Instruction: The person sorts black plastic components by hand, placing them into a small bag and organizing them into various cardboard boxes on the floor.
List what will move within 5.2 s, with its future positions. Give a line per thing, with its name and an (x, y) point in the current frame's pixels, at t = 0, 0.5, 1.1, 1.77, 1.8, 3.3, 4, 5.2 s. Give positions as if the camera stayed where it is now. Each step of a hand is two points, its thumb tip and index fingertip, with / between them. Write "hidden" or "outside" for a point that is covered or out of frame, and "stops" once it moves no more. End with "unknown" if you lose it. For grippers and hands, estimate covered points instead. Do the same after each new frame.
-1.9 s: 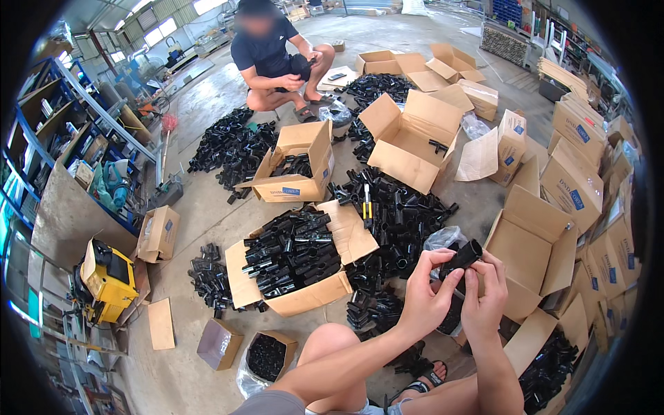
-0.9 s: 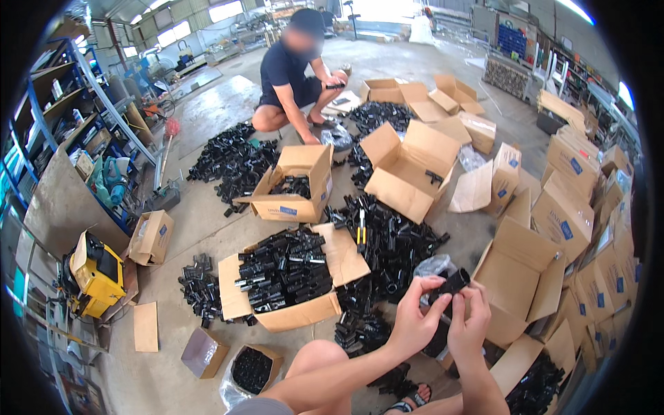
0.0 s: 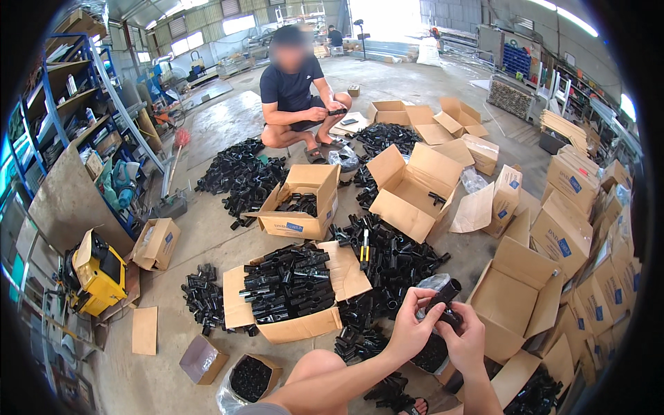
black T-shaped pipe connector: (444, 298) (467, 318) (458, 330) (448, 316) (447, 317) (421, 292) (425, 293) (440, 325)
left hand: (441, 305)/(436, 295) (454, 321)/(447, 276) (452, 347)/(458, 313) (444, 315)/(447, 309) (443, 313)/(446, 308) (422, 299)/(417, 284) (422, 301)/(417, 283) (435, 337)/(434, 318)
right hand: (439, 323)/(452, 302) (464, 319)/(473, 306) (469, 312)/(470, 312) (455, 320)/(461, 301) (455, 319)/(462, 301) (440, 316)/(439, 312) (453, 287)/(450, 284) (457, 324)/(470, 301)

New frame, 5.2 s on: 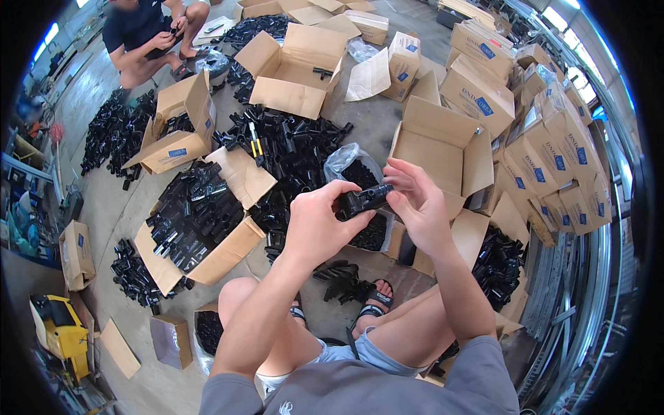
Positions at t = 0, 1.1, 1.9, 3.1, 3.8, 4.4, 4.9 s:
black T-shaped pipe connector: (364, 200) (381, 198) (380, 203) (316, 192) (330, 189) (360, 181) (373, 181)
left hand: (364, 216)/(353, 194) (373, 213)/(370, 188) (378, 216)/(374, 195) (307, 178)/(306, 162) (318, 182)/(319, 170) (354, 200)/(341, 180) (368, 200)/(357, 176)
right hand: (387, 194)/(392, 163) (396, 203)/(395, 183) (392, 195)/(392, 184) (355, 187)/(355, 183) (404, 194)/(396, 181) (377, 195)/(377, 188) (383, 193)/(381, 186)

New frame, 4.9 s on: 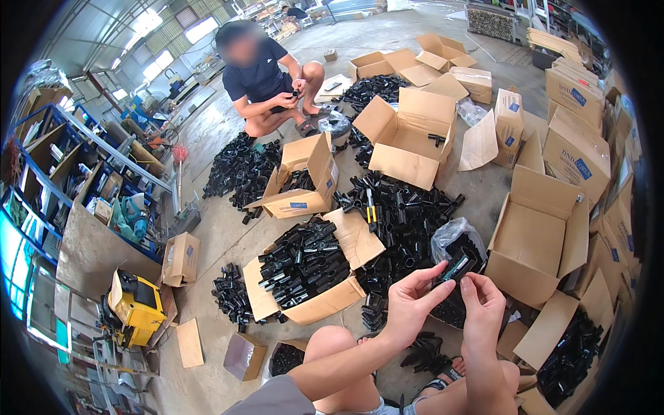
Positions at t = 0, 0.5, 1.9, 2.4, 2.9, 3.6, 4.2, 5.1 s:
black T-shaped pipe connector: (456, 269) (455, 266) (455, 271) (457, 269) (458, 275) (520, 325) hidden hidden
left hand: (447, 286)/(443, 262) (448, 289)/(443, 264) (447, 290)/(443, 264) (448, 290)/(445, 265) (449, 290)/(447, 267) (452, 311)/(457, 282) (418, 312)/(416, 317) outside
right hand: (463, 281)/(463, 274) (460, 285)/(461, 277) (458, 289)/(461, 278) (461, 287)/(461, 278) (464, 289)/(465, 270) (527, 314)/(525, 310) unknown

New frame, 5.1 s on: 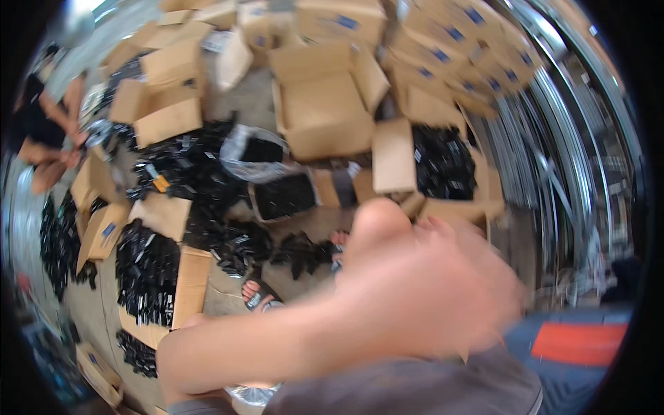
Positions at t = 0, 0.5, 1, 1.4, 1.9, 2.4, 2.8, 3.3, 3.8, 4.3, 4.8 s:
short black tube fitting: hidden hidden hidden hidden (257, 236) (241, 201) (223, 223) (247, 194) (239, 176) (269, 172) (270, 152)
black tube joint with tab: hidden hidden hidden hidden hidden hidden (269, 190) (268, 166) (268, 147) (297, 150) (307, 139)
left hand: (463, 303)/(479, 292) (243, 259)/(235, 254) (270, 260)/(258, 262) (261, 251)/(253, 260) (240, 227)/(254, 226) (246, 200)/(252, 199) (233, 227)/(223, 207) (260, 191)/(251, 183) (252, 169)/(253, 162) (286, 175)/(280, 161) (291, 159)/(280, 137)
right hand: (426, 237)/(424, 218) (304, 216)/(305, 201) (303, 261)/(301, 241) (314, 244)/(312, 241) (313, 243)/(313, 242) (307, 236)/(304, 231) (270, 187)/(267, 182) (272, 148)/(274, 154) (281, 149)/(273, 156) (297, 157)/(291, 154) (304, 142)/(302, 139)

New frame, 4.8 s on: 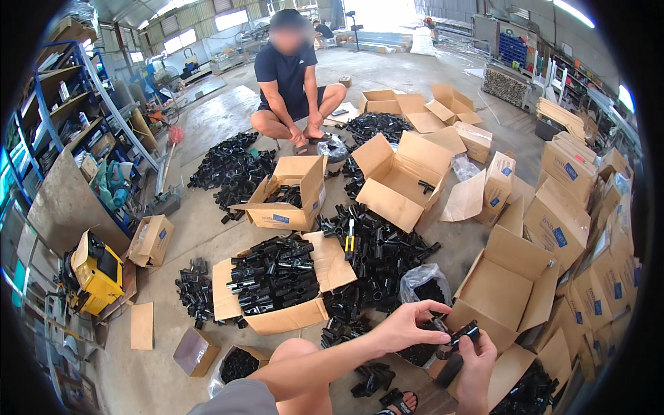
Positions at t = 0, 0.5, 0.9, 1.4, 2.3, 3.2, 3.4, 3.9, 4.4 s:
short black tube fitting: (438, 325) (442, 317) (439, 315) (430, 298) (360, 251) (397, 263) stops
black tube joint with tab: (464, 335) (466, 333) (462, 333) (449, 317) hidden (416, 270) (416, 268) (419, 272) (415, 265)
left hand: (445, 342)/(452, 319) (448, 327)/(454, 315) (444, 327)/(451, 310) (436, 314)/(442, 294) (374, 262)/(373, 249) (405, 273)/(402, 256) stops
right hand: (462, 337)/(461, 331) (470, 332)/(467, 330) (467, 333)/(467, 324) (541, 326)/(544, 309) (444, 297)/(449, 299) (428, 299)/(432, 296) (433, 303)/(438, 301) (429, 296)/(436, 299) (426, 306)/(436, 309)

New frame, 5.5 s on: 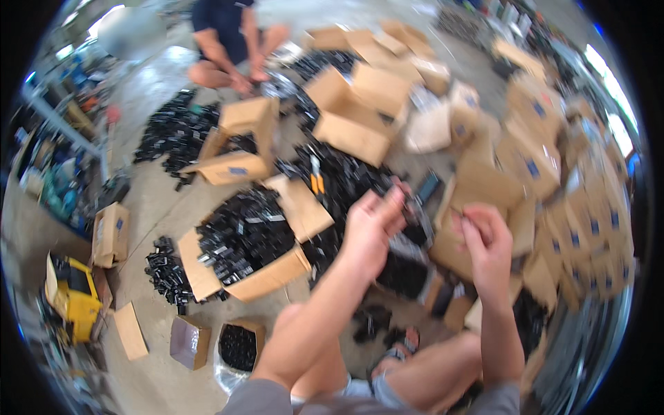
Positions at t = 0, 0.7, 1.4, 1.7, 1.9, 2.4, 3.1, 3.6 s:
short black tube fitting: (392, 193) (419, 219) (425, 227) (430, 225) (436, 231) (440, 231) (439, 232) (454, 261)
black tube joint with tab: (425, 191) (451, 224) (462, 232) (467, 233) (473, 239) (474, 240) (471, 241) (464, 242)
left hand: (399, 191)/(400, 185) (420, 221)/(424, 208) (439, 240)/(433, 211) (444, 242)/(439, 210) (450, 246)/(446, 215) (450, 245)/(449, 217) (451, 245)/(449, 216) (453, 270)/(455, 235)
right hand: (466, 224)/(466, 213) (460, 240)/(462, 232) (462, 247)/(464, 241) (470, 243)/(466, 239) (474, 250)/(472, 242) (473, 249)/(472, 244) (471, 250)/(472, 249) (463, 247)/(454, 242)

